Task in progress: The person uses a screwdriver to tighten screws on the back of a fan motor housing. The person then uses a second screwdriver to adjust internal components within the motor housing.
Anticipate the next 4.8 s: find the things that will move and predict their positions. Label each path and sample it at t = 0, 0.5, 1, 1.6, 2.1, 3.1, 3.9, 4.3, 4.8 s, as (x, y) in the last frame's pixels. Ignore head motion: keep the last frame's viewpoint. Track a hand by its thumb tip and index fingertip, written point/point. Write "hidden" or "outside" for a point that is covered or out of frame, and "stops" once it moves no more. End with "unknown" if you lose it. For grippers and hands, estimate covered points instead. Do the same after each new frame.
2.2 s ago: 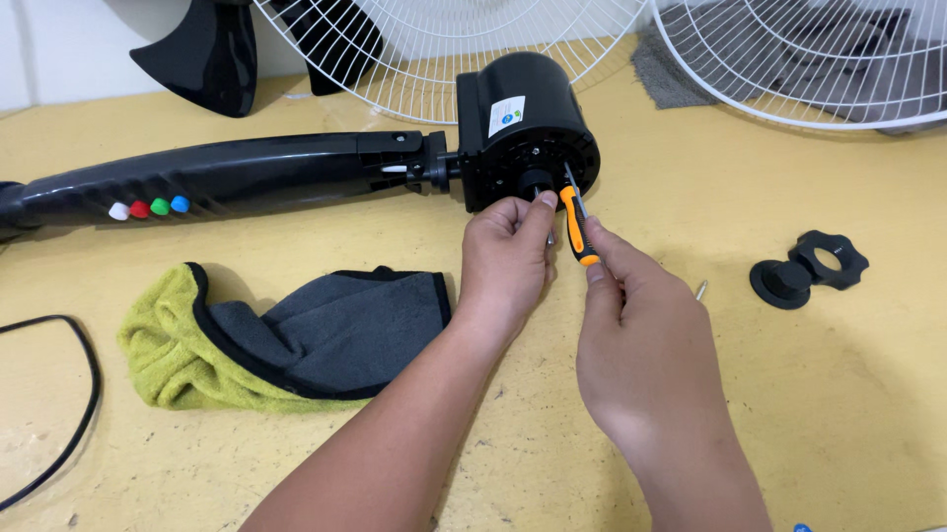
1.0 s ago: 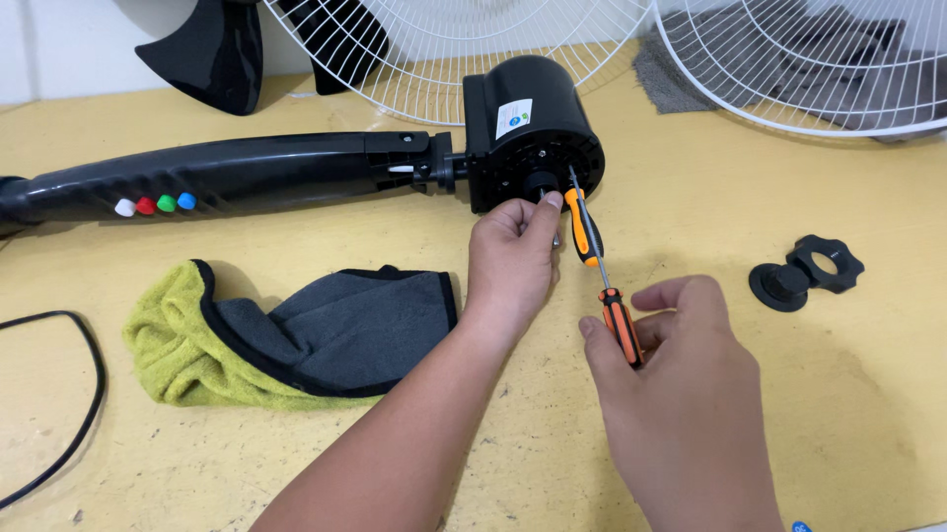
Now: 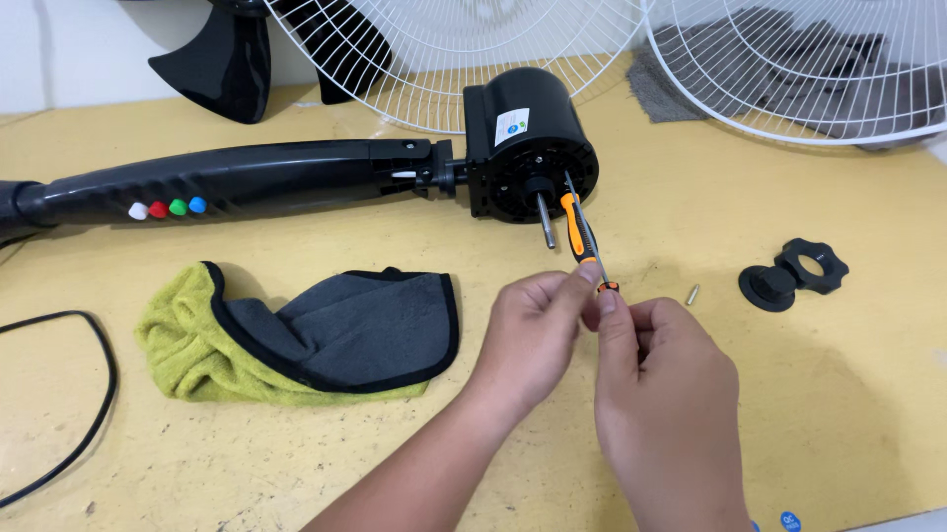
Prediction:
left hand: (592, 267)/(601, 318) (601, 283)/(618, 306) (607, 291)/(629, 323) (603, 292)/(619, 324) (609, 289)/(615, 330) (604, 291)/(630, 320) (611, 294)/(615, 325) stops
right hand: (609, 300)/(608, 330) (599, 339)/(614, 361) (616, 321)/(611, 372) (605, 333)/(612, 370) (630, 311)/(617, 371) (628, 320)/(607, 354) (610, 331)/(604, 367) (614, 331)/(594, 378) (614, 330)/(597, 383)

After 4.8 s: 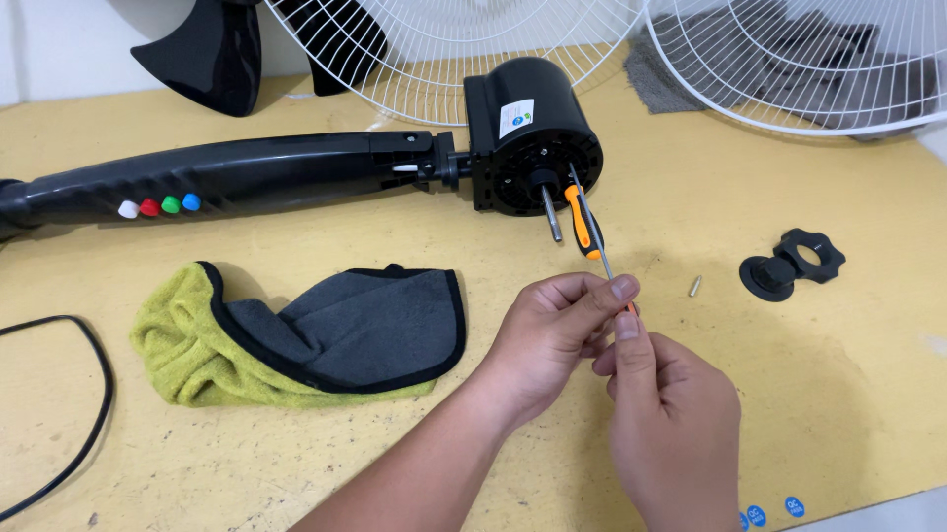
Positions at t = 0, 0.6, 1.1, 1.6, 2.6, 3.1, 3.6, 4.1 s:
long screwdriver with orange and black striped handle: (608, 272) (611, 275) (612, 277) (615, 251) (611, 251) (623, 248) (640, 236) (666, 224)
left hand: (624, 279)/(623, 317) (629, 284)/(623, 325) (637, 295)/(619, 338) (606, 258)/(640, 296) (606, 261)/(628, 297) (573, 250)/(555, 212) (565, 230)/(568, 215) (565, 218)/(572, 192)
right hand: (626, 319)/(607, 372) (625, 328)/(601, 377) (627, 343)/(603, 393) (627, 282)/(601, 311) (620, 280)/(596, 326) (622, 287)/(634, 351) (641, 282)/(664, 251) (676, 263)/(699, 226)

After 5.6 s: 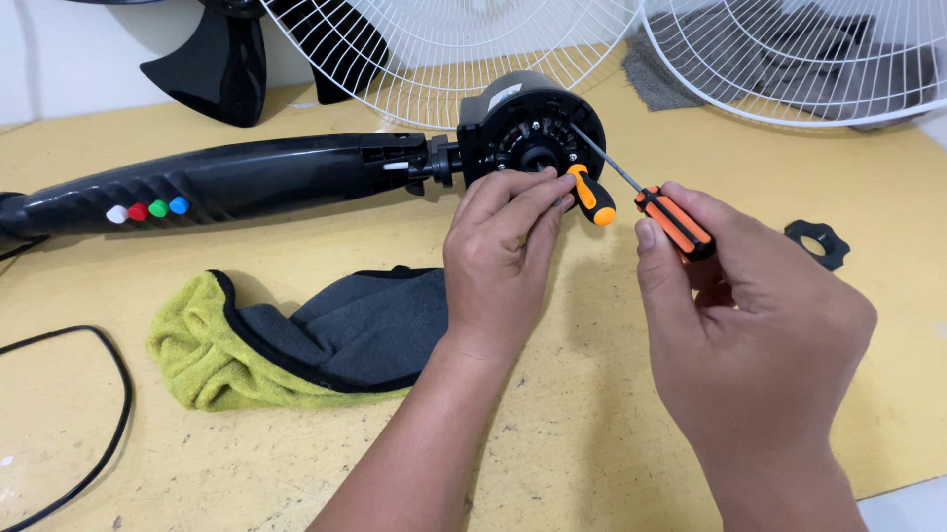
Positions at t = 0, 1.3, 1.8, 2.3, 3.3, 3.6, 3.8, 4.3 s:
long screwdriver with orange and black striped handle: (638, 188) (691, 206) (699, 212) (696, 210) (630, 159) (626, 187) (625, 203) (621, 254)
left hand: (565, 203)/(570, 177) (565, 209)/(572, 186) (566, 213)/(573, 188) (568, 216)/(574, 192) (566, 220)/(569, 197) (573, 223)/(574, 201) (572, 228)/(572, 209) (566, 238)/(571, 217)
right hand: (651, 221)/(674, 188) (720, 229)/(740, 202) (723, 236)/(740, 207) (718, 235)/(739, 206) (634, 172)/(647, 155) (629, 221)/(643, 201) (630, 245)/(645, 216) (627, 279)/(656, 336)

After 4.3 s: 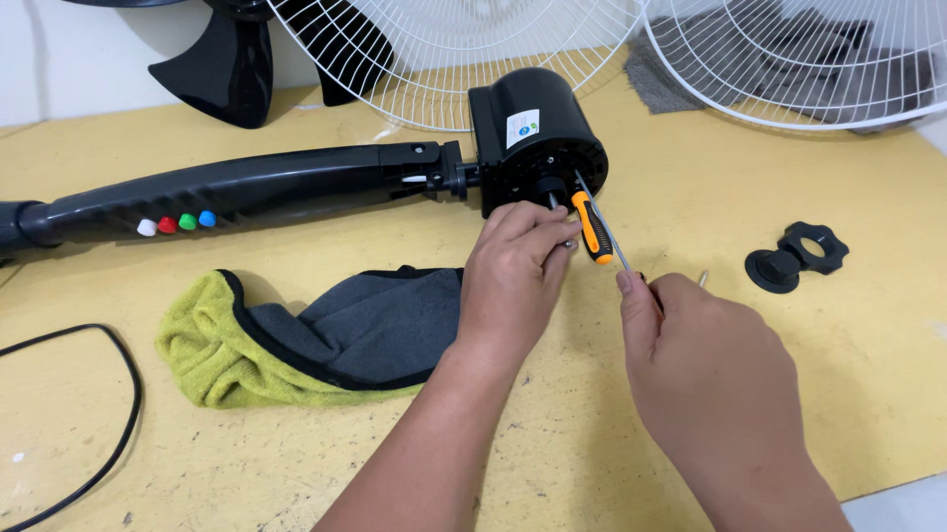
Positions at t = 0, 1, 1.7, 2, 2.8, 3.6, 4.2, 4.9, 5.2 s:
long screwdriver with orange and black striped handle: (623, 262) (568, 304) (605, 369) (671, 310) (639, 269) (643, 254) (642, 263) (641, 263) (632, 272)
left hand: (570, 245)/(574, 226) (565, 256)/(572, 227) (566, 242)/(552, 259) (563, 217)/(556, 265) (564, 216)/(567, 260) (564, 216)/(567, 257) (566, 216)/(566, 261) (608, 260)/(620, 303) (643, 285)/(659, 307)
right hand: (628, 286)/(656, 340) (579, 334)/(617, 336) (613, 408)/(625, 405) (692, 362)/(690, 357) (646, 291)/(649, 294) (647, 273)/(647, 272) (633, 285)/(659, 263) (684, 265)/(663, 307) (654, 290)/(676, 308)

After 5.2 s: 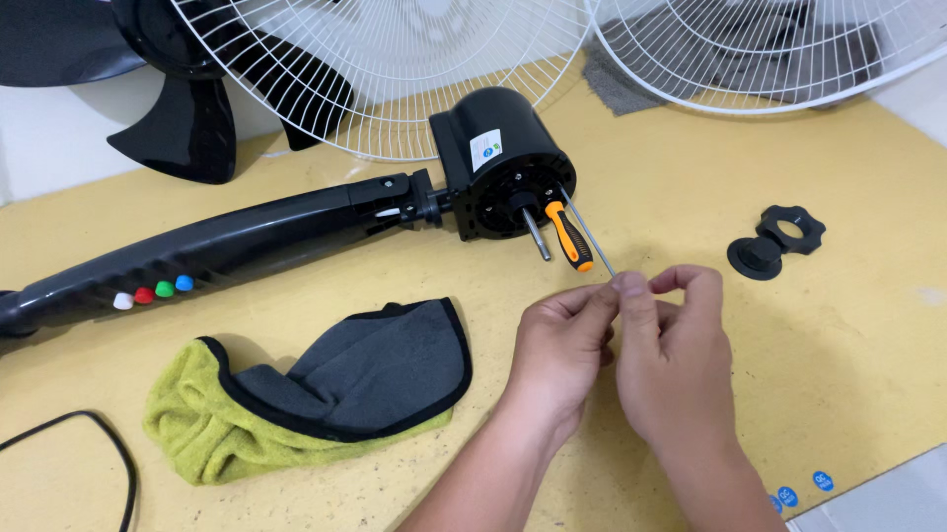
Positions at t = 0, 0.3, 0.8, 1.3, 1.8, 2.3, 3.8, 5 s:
long screwdriver with orange and black striped handle: (610, 269) (615, 261) (615, 260) (606, 253) (603, 248) (602, 243) stops
left hand: (622, 281)/(641, 300) (629, 269)/(636, 307) (621, 274)/(640, 296) (615, 273)/(644, 290) (616, 267)/(639, 284) (612, 258)/(621, 290) (617, 261)/(643, 277) (613, 259)/(633, 281)
right hand: (633, 285)/(658, 298) (631, 319)/(641, 330) (649, 296)/(646, 343) (631, 310)/(634, 336) (623, 295)/(623, 311) (646, 290)/(627, 321) (632, 290)/(619, 302) (637, 291)/(625, 301)

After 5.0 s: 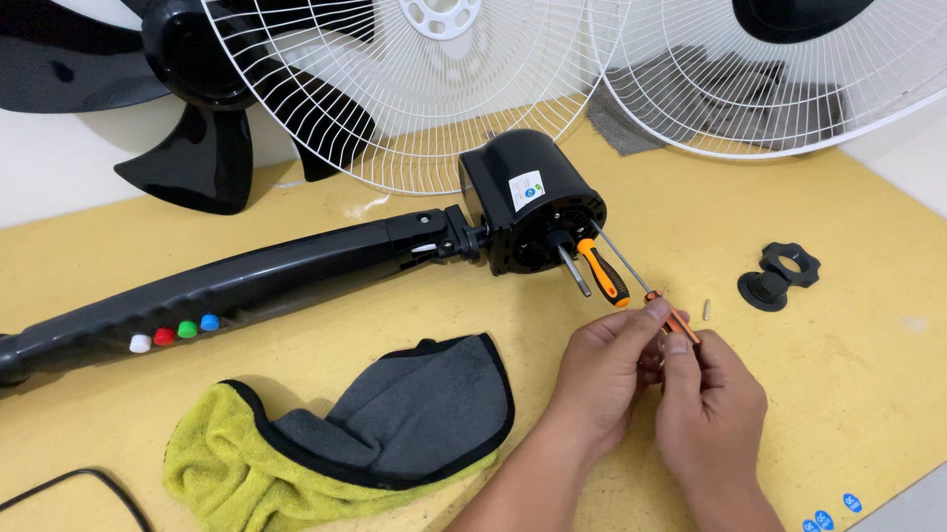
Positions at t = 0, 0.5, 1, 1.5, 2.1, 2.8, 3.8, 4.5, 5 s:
long screwdriver with orange and black striped handle: (645, 287) (648, 292) (645, 295) (649, 300) (648, 316) (658, 327) (672, 322) (666, 270) (654, 256)
left hand: (657, 309)/(676, 331) (659, 309)/(671, 327) (656, 307)/(678, 328) (662, 325)/(627, 381) (590, 235)/(588, 235) (597, 234)/(601, 233) (589, 218)/(608, 208) (587, 217)/(610, 200) (591, 219)/(603, 210)
right hand: (678, 341)/(661, 349) (687, 338)/(664, 358) (677, 339)/(653, 349) (669, 339)/(653, 363) (674, 357)/(655, 389) (686, 371)/(662, 405) (699, 361)/(683, 381) (674, 319)/(689, 278) (662, 294)/(668, 263)

